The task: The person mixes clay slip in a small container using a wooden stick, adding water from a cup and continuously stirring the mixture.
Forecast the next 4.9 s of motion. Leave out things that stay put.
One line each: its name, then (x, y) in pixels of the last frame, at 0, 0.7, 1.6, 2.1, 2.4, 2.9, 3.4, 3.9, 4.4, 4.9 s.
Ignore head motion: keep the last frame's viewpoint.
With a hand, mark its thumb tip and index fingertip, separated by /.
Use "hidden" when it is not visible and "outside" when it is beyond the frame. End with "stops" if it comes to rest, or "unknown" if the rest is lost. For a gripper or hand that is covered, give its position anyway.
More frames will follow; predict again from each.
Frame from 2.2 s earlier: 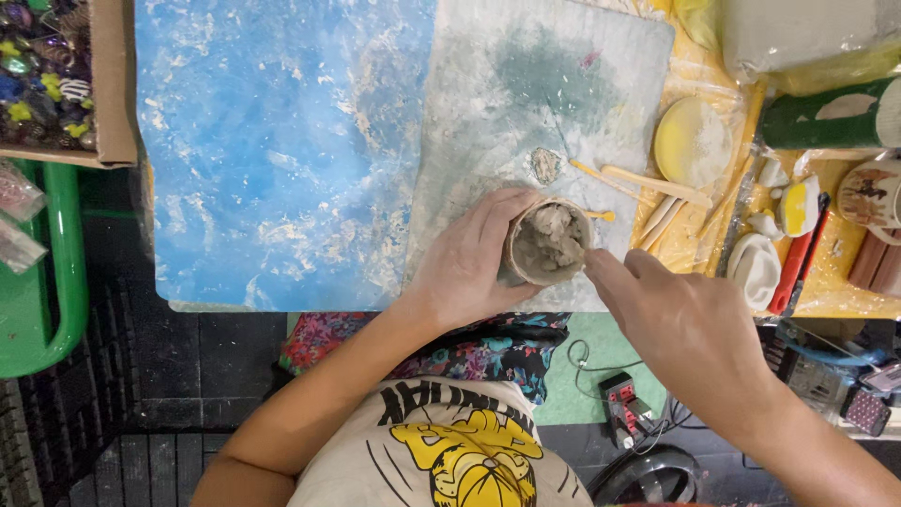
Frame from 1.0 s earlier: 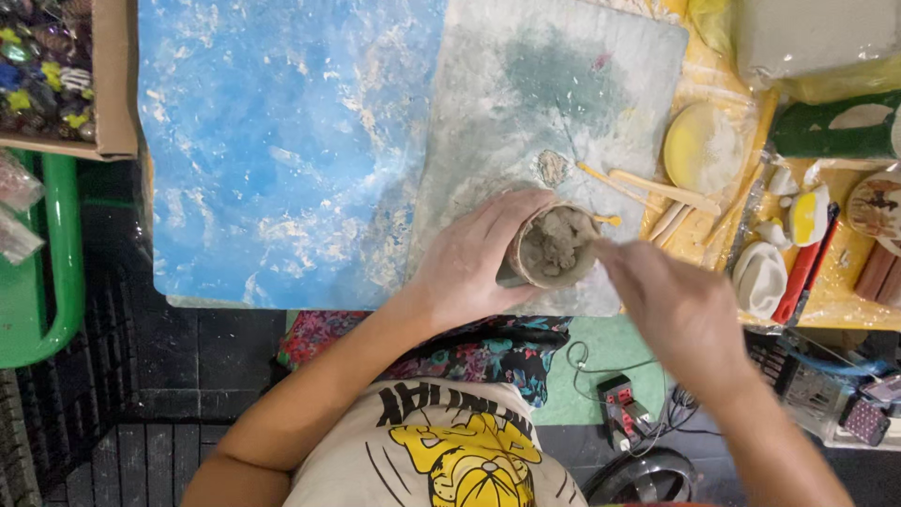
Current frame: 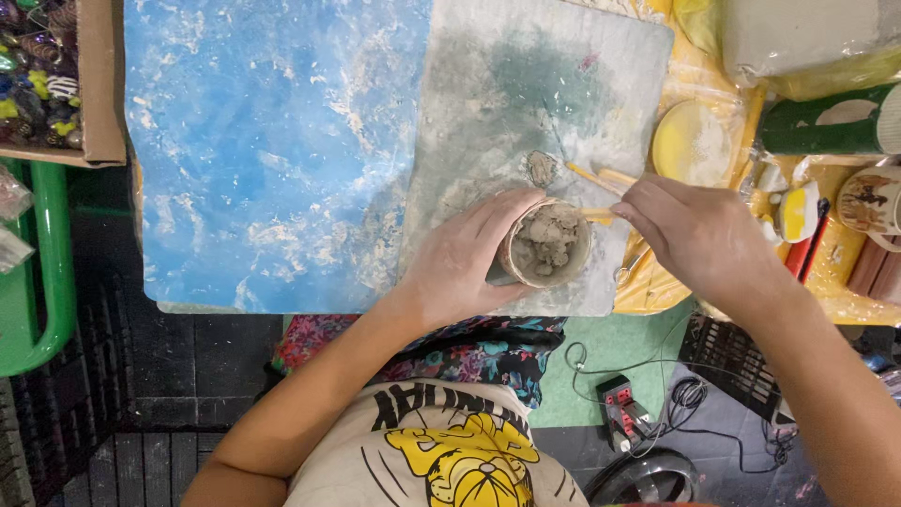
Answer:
wooden stirring stick: (591, 215) (591, 213) (553, 236) (585, 268) (587, 264) (587, 213) (582, 256) (566, 235) (587, 246) (560, 240)
right hand: (620, 213)/(641, 207) (758, 212)/(693, 230) (647, 145)/(650, 220) (756, 249)/(689, 299) (743, 351)/(700, 320) (764, 145)/(689, 211) (723, 219)/(670, 271) (726, 166)/(675, 217) (770, 272)/(686, 278) (761, 224)/(669, 254)

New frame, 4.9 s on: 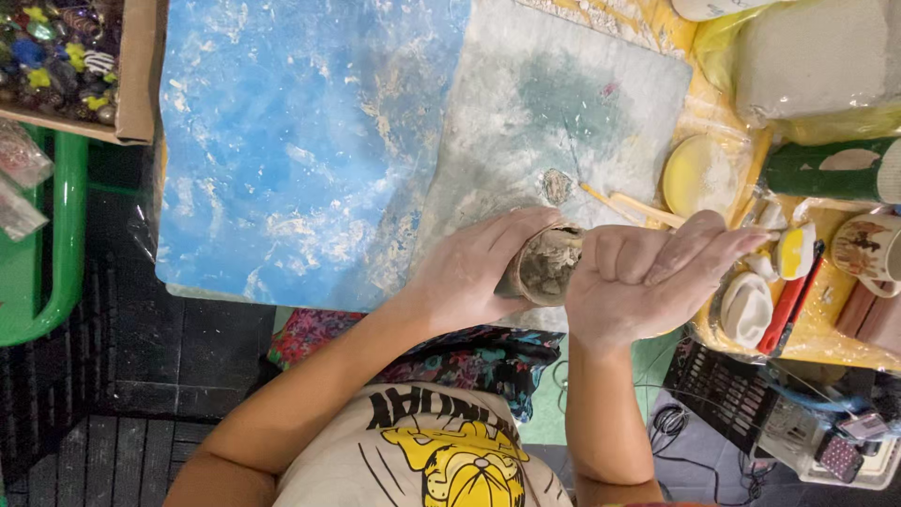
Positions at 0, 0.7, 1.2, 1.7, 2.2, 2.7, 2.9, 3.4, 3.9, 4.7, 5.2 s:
wooden stirring stick: (572, 255) (592, 283) (581, 279) (594, 265) (581, 284) (610, 285) (587, 280) (557, 287) (603, 285) (626, 285) (584, 280)
right hand: (763, 251)/(676, 274) (782, 307)/(708, 322) (768, 249)/(704, 284) (776, 283)/(714, 293) (793, 289)/(720, 304) (796, 290)/(733, 332) (793, 324)/(709, 332) (690, 293)/(660, 329) (802, 320)/(735, 323) (847, 350)/(766, 345) (722, 331)/(667, 331)

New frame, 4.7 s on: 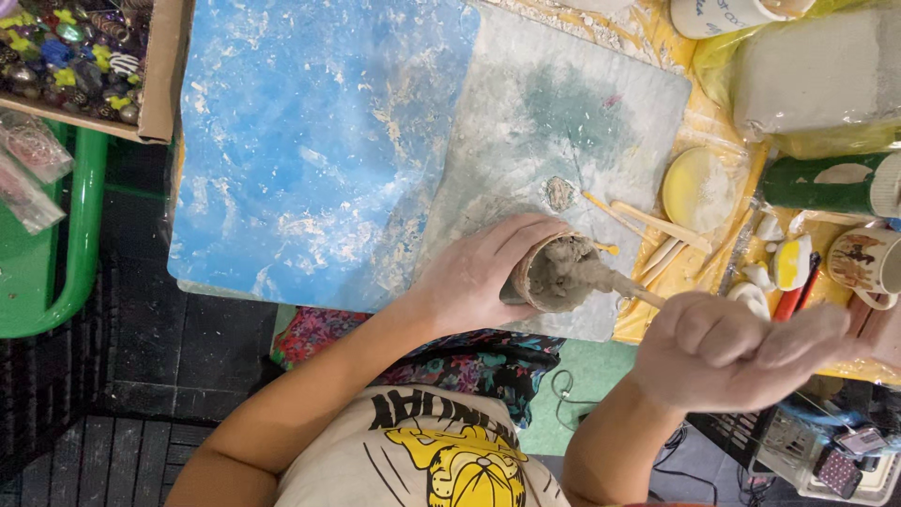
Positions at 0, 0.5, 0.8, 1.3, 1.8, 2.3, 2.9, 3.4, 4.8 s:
wooden stirring stick: (631, 289) (589, 283) (603, 292) (598, 286) (591, 292) (593, 302) (603, 321) (650, 328) (573, 291)
right hand: (848, 354)/(768, 349) (725, 335)/(670, 335) (696, 320)/(656, 325) (708, 315)/(675, 320) (676, 353)/(652, 352) (689, 367)/(665, 367) (702, 401)/(676, 395) (773, 414)/(711, 421) (593, 308)/(602, 307)

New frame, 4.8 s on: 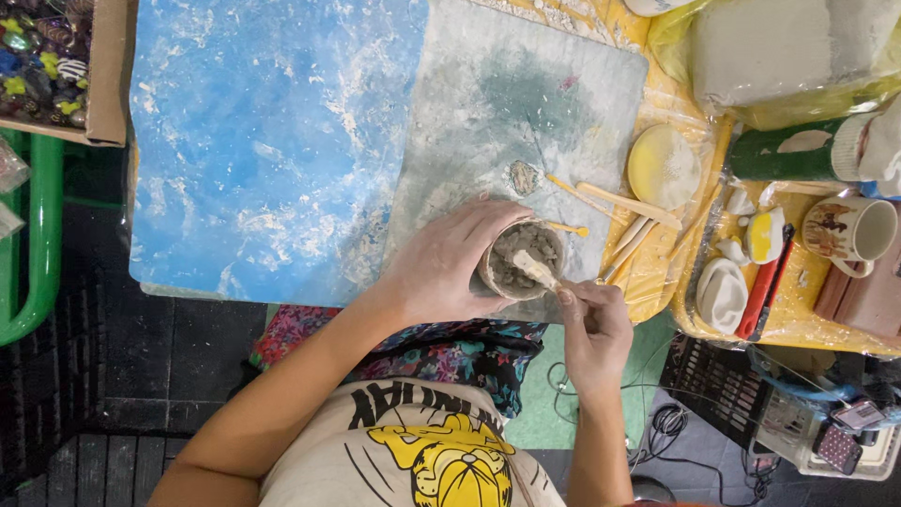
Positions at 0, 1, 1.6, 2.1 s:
wooden stirring stick: (546, 279) (567, 293) (577, 298) (611, 302)
right hand: (566, 295)/(575, 293) (595, 317)/(598, 324) (610, 326)/(630, 333) (634, 329)/(636, 326)

